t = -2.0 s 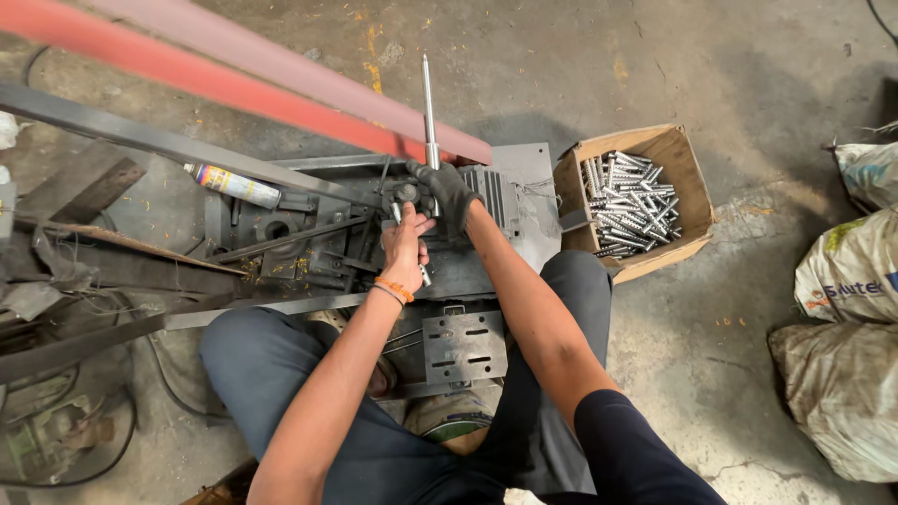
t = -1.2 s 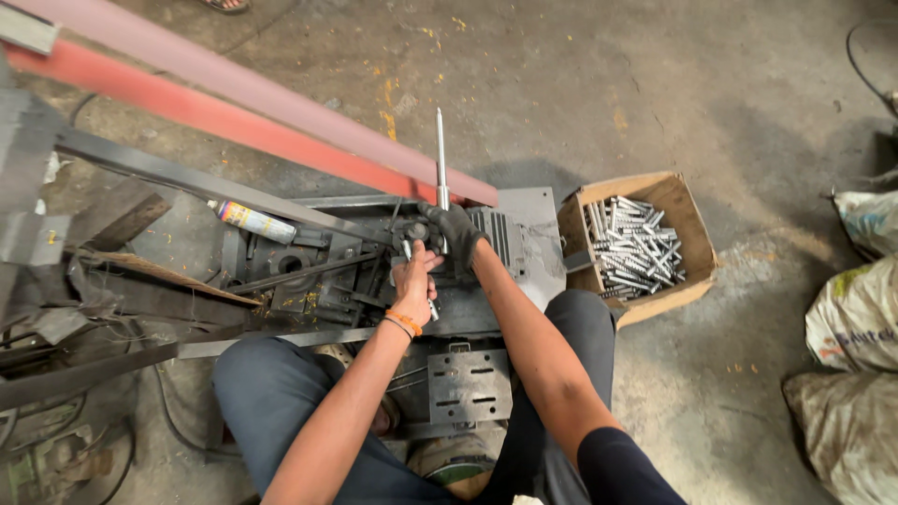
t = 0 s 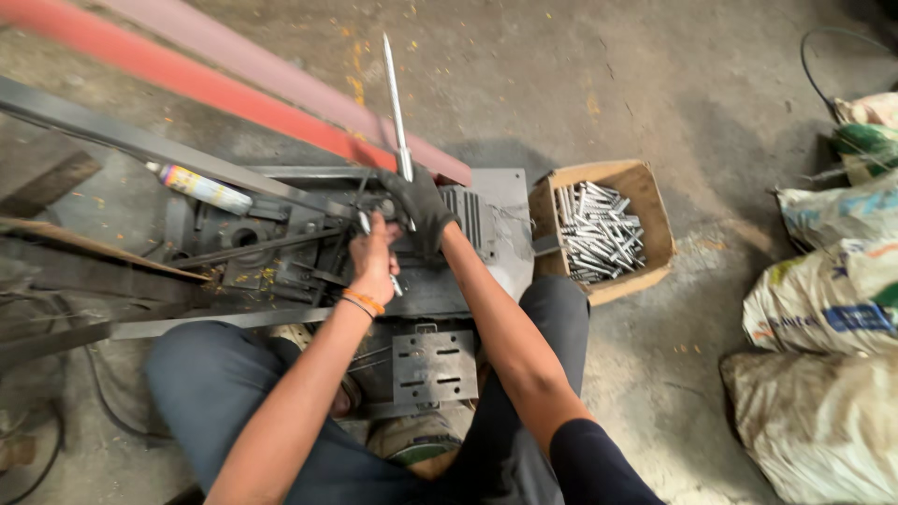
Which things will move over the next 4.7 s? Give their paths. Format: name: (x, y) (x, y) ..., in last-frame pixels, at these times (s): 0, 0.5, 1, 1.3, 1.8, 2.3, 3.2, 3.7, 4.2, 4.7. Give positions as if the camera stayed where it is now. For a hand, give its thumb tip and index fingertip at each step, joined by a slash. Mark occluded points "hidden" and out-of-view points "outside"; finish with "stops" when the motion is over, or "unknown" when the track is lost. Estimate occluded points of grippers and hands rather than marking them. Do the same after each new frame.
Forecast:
steel rod tool with handle: (404, 159) (428, 128) (448, 140) (456, 165) (472, 210) (459, 223) (479, 208) (484, 206) (478, 215) (444, 218)
perforated metal tube: (394, 95) (421, 61) (435, 69) (425, 80) (433, 148) (406, 175) (287, 127) (301, 121) (407, 153) (428, 165)
perforated metal tube: (380, 254) (377, 244) (372, 233) (372, 196) (396, 210) (387, 219) (282, 186) (285, 172) (373, 167) (427, 253)
left hand: (376, 209)/(399, 227) (374, 205)/(398, 220) (382, 196)/(394, 210) (389, 179)/(387, 168) (408, 188)/(412, 163) (396, 199)/(416, 168) (263, 126)/(287, 116) (284, 120)/(312, 115) (398, 158)/(414, 150) (458, 224)/(450, 244)
right hand: (380, 170)/(391, 175) (399, 136)/(416, 154) (424, 149)/(436, 151) (434, 177)/(444, 172) (453, 224)/(468, 217) (444, 240)/(460, 226) (474, 233)/(488, 228) (487, 227)/(497, 213) (463, 232)/(475, 227) (431, 237)/(431, 249)

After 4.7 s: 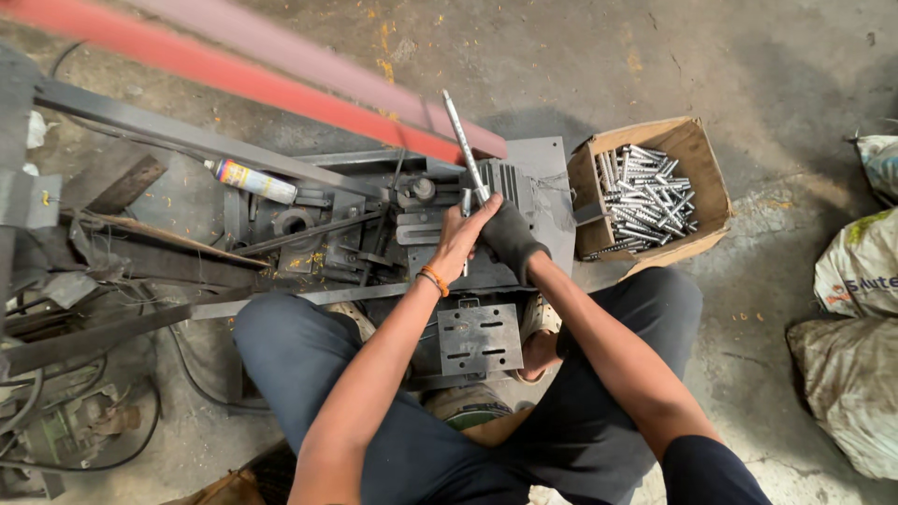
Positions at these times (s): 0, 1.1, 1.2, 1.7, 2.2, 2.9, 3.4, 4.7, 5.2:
steel rod tool with handle: (481, 192) (463, 199) (462, 198) (461, 198) (463, 196) (461, 196) (455, 191) (578, 185) (515, 236)
perforated metal tube: (466, 229) (442, 228) (442, 227) (440, 227) (442, 223) (438, 222) (433, 221) (400, 207) (386, 99)
left hand: (495, 197)/(488, 218) (462, 208)/(471, 215) (461, 209)/(470, 213) (460, 209)/(469, 212) (461, 206)/(469, 216) (458, 205)/(467, 211) (452, 202)/(460, 207) (391, 173)/(403, 172) (349, 55)/(370, 65)
right hand: (469, 212)/(470, 224) (452, 219)/(458, 229) (450, 214)/(458, 221) (451, 212)/(459, 216) (451, 213)/(459, 220) (450, 211)/(461, 217) (443, 208)/(452, 215) (601, 143)/(596, 156) (503, 275)/(515, 269)

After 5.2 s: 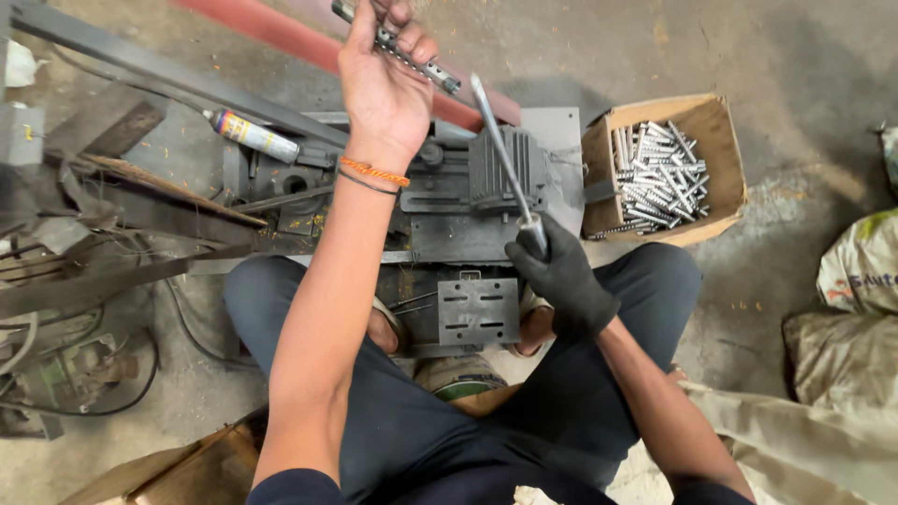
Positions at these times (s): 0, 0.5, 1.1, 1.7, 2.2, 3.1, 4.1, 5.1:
steel rod tool with handle: (523, 208) (525, 192) (469, 171) (460, 167) (461, 166) (459, 165) (460, 162) (455, 151)
perforated metal tube: (397, 49) (494, 91) (461, 122) (454, 116) (455, 115) (455, 113) (456, 113) (453, 99)
left hand: outside/(381, 9) (512, 95)/(525, 93) (472, 182)/(487, 188) (462, 177)/(476, 181) (459, 176)/(472, 180) (458, 175)/(471, 177) (459, 171)/(470, 176) (458, 157)/(468, 160)
right hand: (509, 247)/(522, 242) (505, 225)/(507, 218) (461, 186)/(462, 189) (452, 181)/(456, 183) (448, 180)/(451, 182) (446, 176)/(447, 181) (447, 175)/(449, 180) (445, 163)/(443, 166)

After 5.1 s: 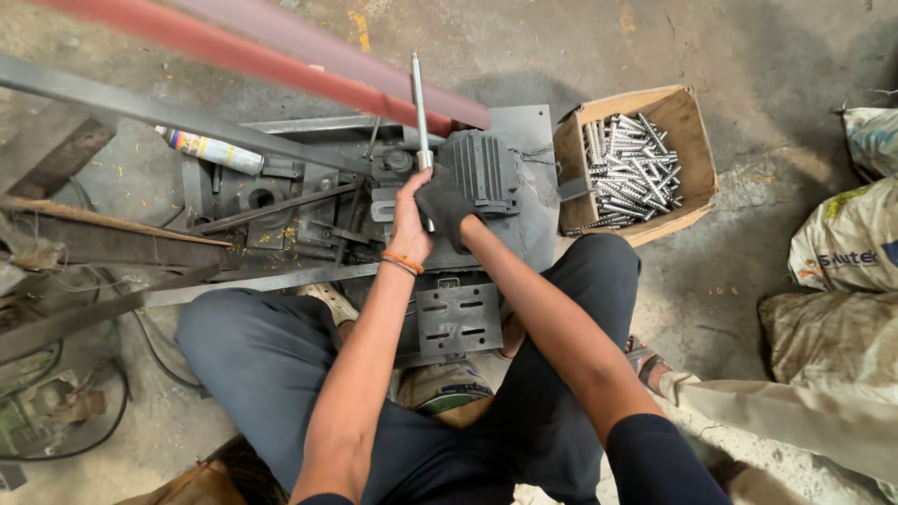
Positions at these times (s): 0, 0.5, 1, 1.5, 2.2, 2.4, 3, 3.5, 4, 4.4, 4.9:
steel rod tool with handle: (424, 159) (416, 136) (407, 118) (404, 104) (400, 103) (398, 103) (394, 116) (410, 156) (423, 178) (430, 149) (469, 160)
perforated metal tube: (418, 105) (411, 80) (400, 62) (400, 50) (395, 46) (394, 45) (383, 52) (401, 98) (414, 122) (406, 80) (383, 120)
left hand: (426, 166)/(438, 168) (422, 141)/(432, 146) (414, 127)/(418, 133) (407, 110)/(402, 129) (399, 107)/(406, 123) (397, 107)/(406, 124) (391, 119)/(398, 134) (402, 163)/(412, 177) (417, 187)/(432, 199) (422, 162)/(437, 163) (390, 139)/(402, 115)
right hand: (414, 171)/(413, 173) (402, 148)/(399, 150) (383, 134)/(385, 138) (384, 109)/(383, 126) (379, 119)/(384, 140) (376, 115)/(379, 135) (376, 121)/(376, 137) (384, 178)/(385, 185) (401, 214)/(401, 218) (408, 167)/(413, 170) (474, 167)/(489, 157)

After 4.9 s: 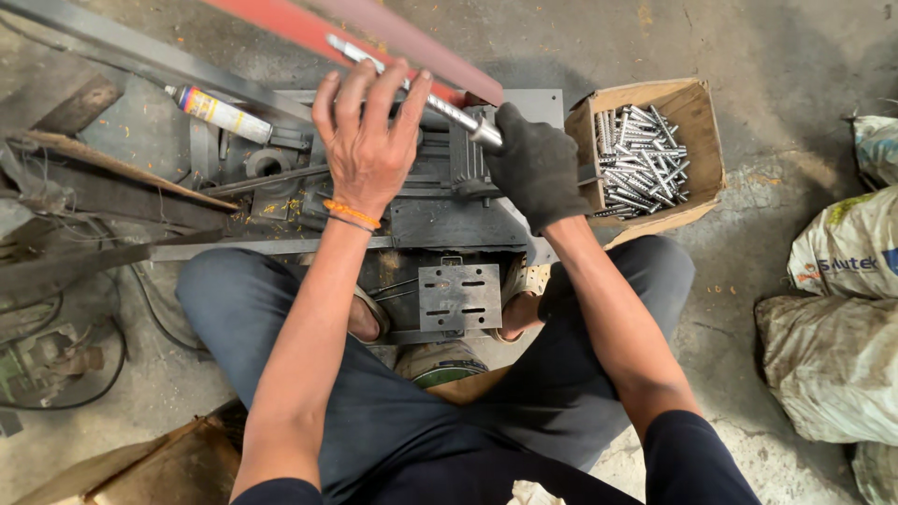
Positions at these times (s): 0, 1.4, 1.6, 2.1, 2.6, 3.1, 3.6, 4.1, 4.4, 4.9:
steel rod tool with handle: (483, 132) (473, 160) (469, 162) (451, 159) (443, 149) (435, 121) (427, 88) (408, 89) (421, 108) (562, 152)
perforated metal tube: (400, 81) (446, 77) (455, 102) (444, 103) (439, 94) (433, 62) (424, 32) (396, 27) (407, 34) (633, 142)
left hand: (406, 100)/(421, 74) (469, 129)/(479, 130) (472, 161)/(478, 178) (450, 158)/(461, 169) (439, 144)/(451, 155) (432, 114)/(443, 119) (427, 84)/(433, 93) (407, 93)/(415, 100) (421, 116)/(425, 125) (462, 135)/(461, 124)
right hand: (487, 139)/(503, 129) (456, 185)/(460, 191) (454, 181)/(456, 189) (430, 183)/(431, 196) (444, 190)/(437, 187) (405, 134)/(405, 142) (396, 98)/(398, 102) (381, 107)/(384, 112) (400, 123)/(404, 131) (568, 109)/(567, 129)

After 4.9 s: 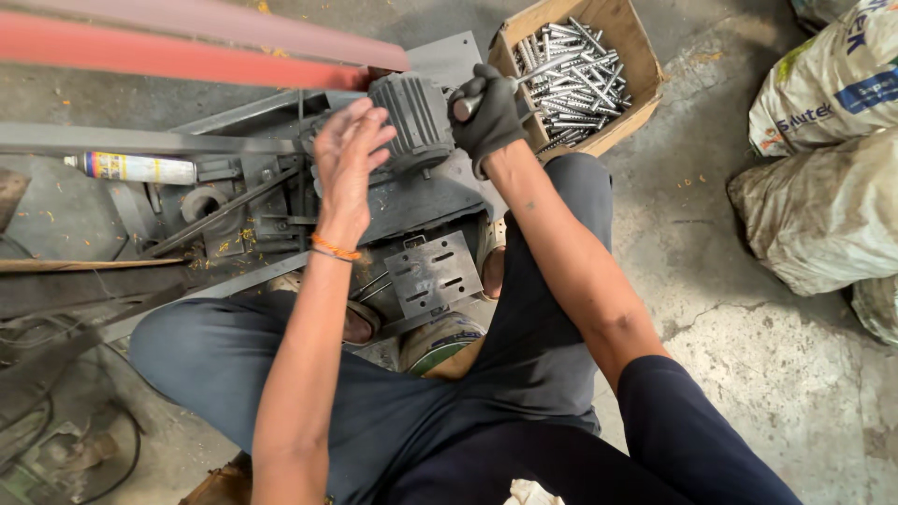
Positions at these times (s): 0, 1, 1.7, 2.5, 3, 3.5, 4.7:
steel rod tool with handle: (484, 98) (560, 28) (543, 32) hidden hidden hidden (526, 42)
left hand: (370, 116)/(369, 104) outside outside outside outside outside outside
right hand: (476, 52)/(481, 73) outside/(569, 14) outside/(549, 15) unknown

